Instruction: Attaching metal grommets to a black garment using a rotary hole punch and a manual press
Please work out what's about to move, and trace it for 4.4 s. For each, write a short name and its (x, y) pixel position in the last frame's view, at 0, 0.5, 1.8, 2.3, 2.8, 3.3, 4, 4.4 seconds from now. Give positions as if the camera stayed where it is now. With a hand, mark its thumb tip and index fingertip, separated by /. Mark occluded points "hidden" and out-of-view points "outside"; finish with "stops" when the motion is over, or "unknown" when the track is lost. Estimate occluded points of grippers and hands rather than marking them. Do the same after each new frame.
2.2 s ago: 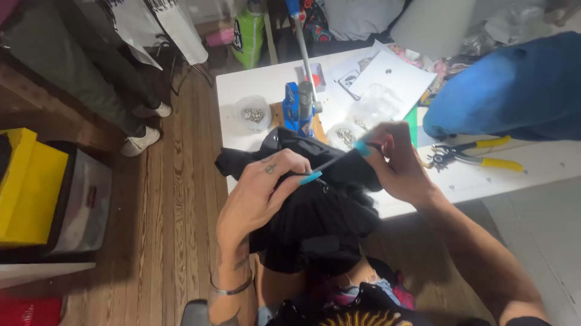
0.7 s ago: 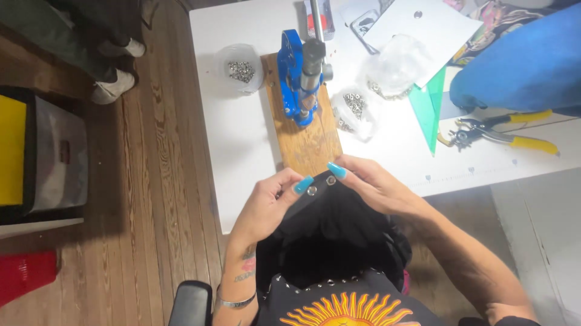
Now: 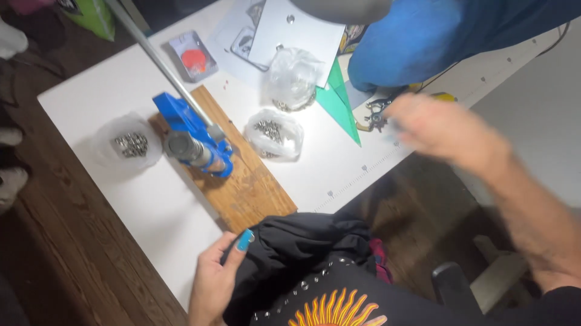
black garment: (298, 252) (292, 266) (254, 300) (255, 310) (258, 306) (260, 304) (256, 302) (255, 300)
rotary hole punch with yellow handles: (392, 110) (399, 109) (263, 227) (266, 235) (273, 233) (279, 237) (298, 237) (307, 243)
left hand: (246, 239)/(254, 243) (232, 249)/(242, 251) (209, 298)/(203, 284) (204, 304)/(200, 293) (204, 290)/(205, 285) (208, 291)/(207, 283) (217, 277)/(214, 267) (224, 276)/(218, 266)
right hand: (398, 134)/(385, 116) (431, 113)/(427, 107) (266, 202)/(246, 199) (267, 217)/(248, 211) (290, 234)/(260, 207) (286, 237)/(269, 214) (325, 225)/(283, 218) (338, 231)/(293, 209)

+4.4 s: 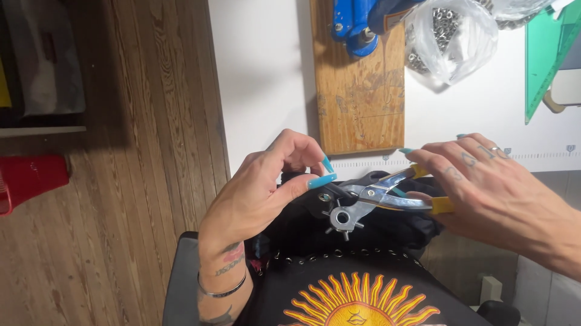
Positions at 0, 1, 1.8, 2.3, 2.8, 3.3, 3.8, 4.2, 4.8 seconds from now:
black garment: (345, 226) (332, 214) (322, 228) (314, 236) (308, 244) (312, 235) (315, 234) (318, 238) (322, 243)
rotary hole punch with yellow handles: (386, 194) (425, 173) (415, 139) (415, 146) (407, 158) (418, 177) (412, 176) (416, 177) (419, 176)
left hand: (320, 178)/(319, 164) (331, 144)/(330, 156) (325, 150)/(334, 152) (322, 156)/(335, 157) (324, 165)/(340, 160) (332, 165)/(342, 163) (335, 165)/(344, 167) (337, 168)/(347, 170) (340, 175)/(349, 176)
right hand: (441, 207)/(414, 153) (433, 197)/(438, 199) (466, 124)/(413, 106) (453, 144)/(419, 104) (437, 156)/(415, 110) (440, 173)/(431, 130) (436, 169)/(427, 128) (436, 168)/(430, 134) (450, 152)/(458, 132)

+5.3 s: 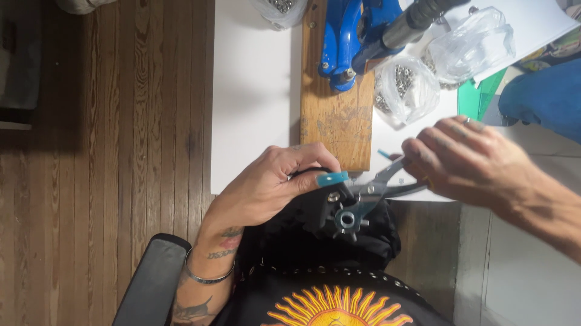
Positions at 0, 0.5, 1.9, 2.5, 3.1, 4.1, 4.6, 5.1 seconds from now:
black garment: (316, 235) (328, 237) (341, 226) (338, 224) (329, 220) (345, 228) (348, 224) (342, 218)
rotary hole punch with yellow handles: (385, 186) (388, 184) (462, 156) (501, 158) stops
small metal grommet: hidden hidden hidden hidden hidden hidden (418, 82) (357, 145)
left hand: (332, 176)/(336, 181) (332, 177)/(333, 179) (295, 180)/(298, 181) (284, 189)/(288, 194) (273, 183)/(276, 189) (296, 186)/(297, 194) (300, 181)/(301, 189) (294, 166)/(296, 173)
right hand: (405, 157)/(414, 147) (409, 151)/(422, 146) (451, 172)/(494, 159) (432, 96)/(432, 105) (408, 76)/(425, 70) (422, 77)/(426, 75) (431, 68)/(440, 75) (365, 155)/(376, 138)

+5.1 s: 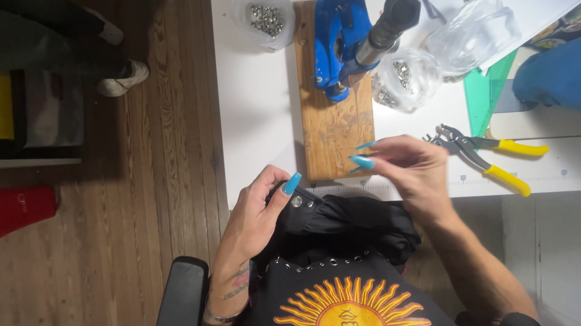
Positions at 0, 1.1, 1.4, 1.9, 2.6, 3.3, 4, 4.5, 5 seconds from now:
black garment: (340, 226) (332, 247) (329, 251) (326, 252) (329, 236) (337, 209) (324, 243) (328, 246) (327, 239)
small metal grommet: (352, 154) hidden hidden hidden (312, 181) hidden hidden hidden (324, 203)
left hand: (290, 182)/(294, 187) (279, 174)/(274, 170) (276, 171)/(270, 170) (274, 170)/(269, 168) (283, 163)/(279, 164) (327, 133)/(325, 141) (334, 209)/(329, 199) (333, 214)/(329, 212) (327, 216)/(317, 215)
right hand: (361, 162)/(370, 145) (299, 187)/(319, 175) (303, 187)/(324, 180) (298, 197)/(320, 177) (321, 178)/(342, 168) (346, 137)/(368, 125) (339, 197)/(347, 183) (338, 209)/(341, 188) (319, 197)/(328, 175)

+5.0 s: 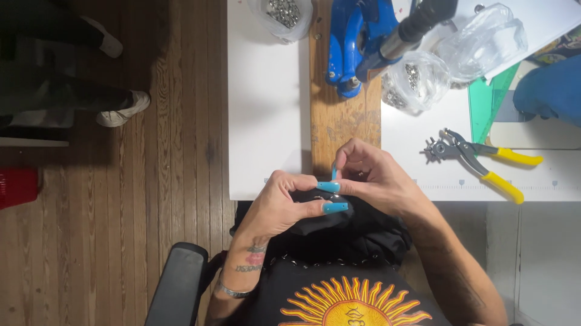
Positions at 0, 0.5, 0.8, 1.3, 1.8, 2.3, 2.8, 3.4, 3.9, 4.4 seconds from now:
black garment: (336, 231) (310, 234) (305, 245) (292, 235) (317, 235) (333, 228) (341, 226) (333, 226) (330, 237) (321, 239)
small metal grommet: (334, 196) (284, 208) (261, 219) hidden hidden hidden hidden hidden hidden hidden
small metal grommet washer: hidden hidden hidden hidden hidden hidden (355, 141) (344, 167) (341, 213) (342, 220)
left hand: (338, 207)/(327, 206) (304, 213)/(301, 214) (283, 222)/(277, 230) (279, 205)/(269, 223) (318, 196)/(311, 207) (328, 185)/(324, 191) (328, 187)/(324, 193) (326, 190)/(320, 195) (340, 204)/(335, 214) (340, 214)/(338, 218)
right hand: (329, 189)/(338, 169) (288, 4)/outside (285, 19)/outside (287, 35)/(276, 44) (324, 189)/(326, 189) (360, 153)/(362, 151) (370, 132)/(375, 129) (356, 172)/(359, 172) (345, 209)/(347, 210) (347, 210)/(353, 214)

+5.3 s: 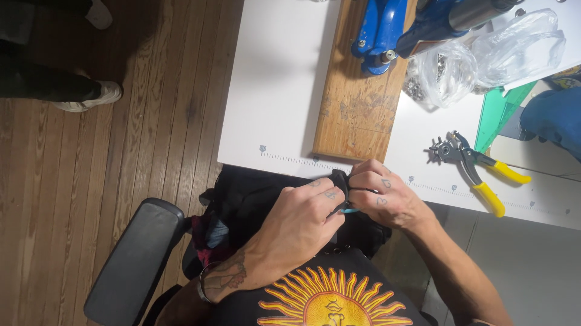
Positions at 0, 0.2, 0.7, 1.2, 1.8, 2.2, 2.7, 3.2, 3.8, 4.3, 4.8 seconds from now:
black garment: (318, 216) (316, 216) (313, 217) (342, 229) (340, 246) (356, 217) (352, 173) (352, 168) (350, 174) (355, 177) (367, 175)
small metal grommet: hidden hidden hidden hidden (353, 195) (384, 125) hidden hidden hidden hidden hidden
left hand: (338, 210)/(331, 212) (339, 214)/(329, 215) (330, 213)/(323, 221) (367, 212)/(367, 207) (350, 209)/(349, 193) (365, 110)/(367, 122) (363, 27)/(358, 54) (361, 37)/(358, 56) (363, 49)/(352, 52) (404, 59)/(402, 33) (393, 65)/(402, 40)
right hand: (353, 199)/(351, 198) (352, 201)/(348, 202) (346, 206)/(343, 205) (399, 182)/(364, 161) (385, 189)/(374, 200) (418, 111)/(398, 129) (429, 33)/(411, 55) (424, 34)/(408, 49) (411, 48)/(404, 67) (416, 43)/(405, 67) outside

